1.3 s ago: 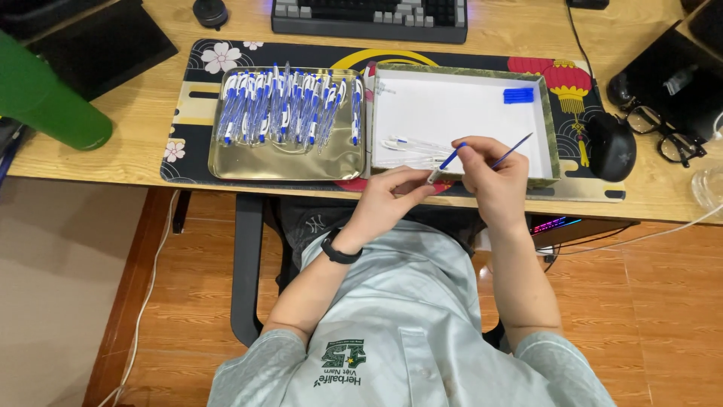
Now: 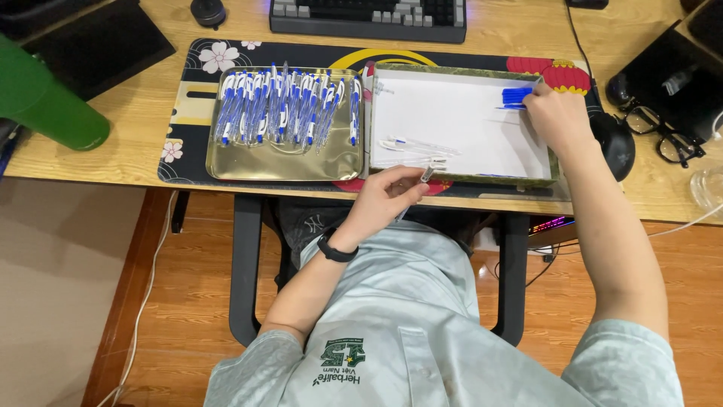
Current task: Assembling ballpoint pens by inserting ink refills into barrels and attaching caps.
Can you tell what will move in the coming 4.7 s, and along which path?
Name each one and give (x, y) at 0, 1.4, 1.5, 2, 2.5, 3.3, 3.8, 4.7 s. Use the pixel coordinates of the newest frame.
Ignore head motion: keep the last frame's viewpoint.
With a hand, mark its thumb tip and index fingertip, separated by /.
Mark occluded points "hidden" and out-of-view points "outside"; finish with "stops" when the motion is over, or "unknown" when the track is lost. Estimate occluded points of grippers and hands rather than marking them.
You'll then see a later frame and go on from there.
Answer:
clear pen barrel: (416, 190) (417, 172) (420, 172) (450, 147) (566, 63) (487, 143) (427, 134) hidden
blue ink refill: (535, 87) (460, 177) (467, 174) (506, 141) (615, 104) (517, 133) (453, 117) (462, 110)
blue ink refill: hidden (414, 170) (418, 172) (433, 154) (430, 147) (406, 134) (395, 127) (408, 138)
small metal spring: hidden hidden hidden hidden (442, 128) (410, 113) (397, 105) (413, 117)
left hand: (425, 189)/(426, 173) (407, 170)/(409, 156) (392, 162)/(405, 156) (407, 170)/(410, 157) (413, 179)/(419, 171) (401, 167)/(408, 159) (390, 161)/(399, 151) (403, 168)/(409, 158)
right hand: (535, 107)/(534, 107) (432, 190)/(429, 183) (438, 185)/(434, 178) (446, 153)/(446, 138) (538, 84)/(536, 79) (504, 151)/(502, 153) (443, 137)/(442, 131) (428, 130)/(414, 126)

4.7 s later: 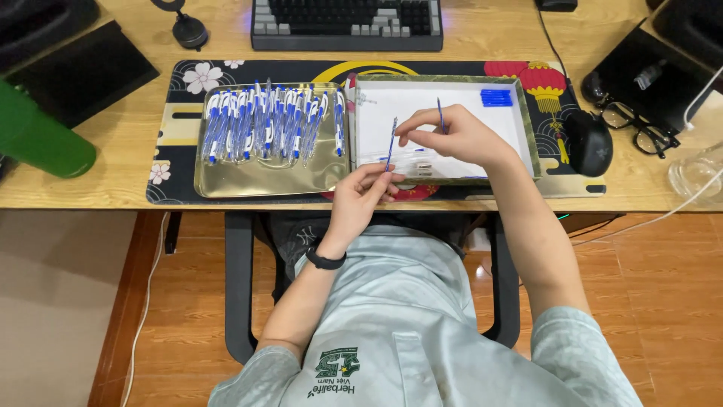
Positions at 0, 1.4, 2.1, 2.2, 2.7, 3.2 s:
blue ink refill: (441, 115) (394, 84) (381, 67) (383, 71) (406, 150) (466, 148)
blue ink refill: (391, 145) (430, 181) (405, 173) (392, 172) (377, 159) hidden
small metal spring: (394, 124) (391, 104) hidden hidden hidden hidden
left hand: (388, 175)/(393, 164) (411, 199)/(414, 195) (408, 193)/(405, 190) (404, 188)/(398, 188) (395, 186)/(391, 177) (404, 194)/(409, 170)
right hand: (409, 137)/(395, 134) (398, 101)/(400, 106) (380, 77)/(396, 92) (377, 81)/(385, 100) (383, 166)/(373, 159) (466, 160)/(458, 155)

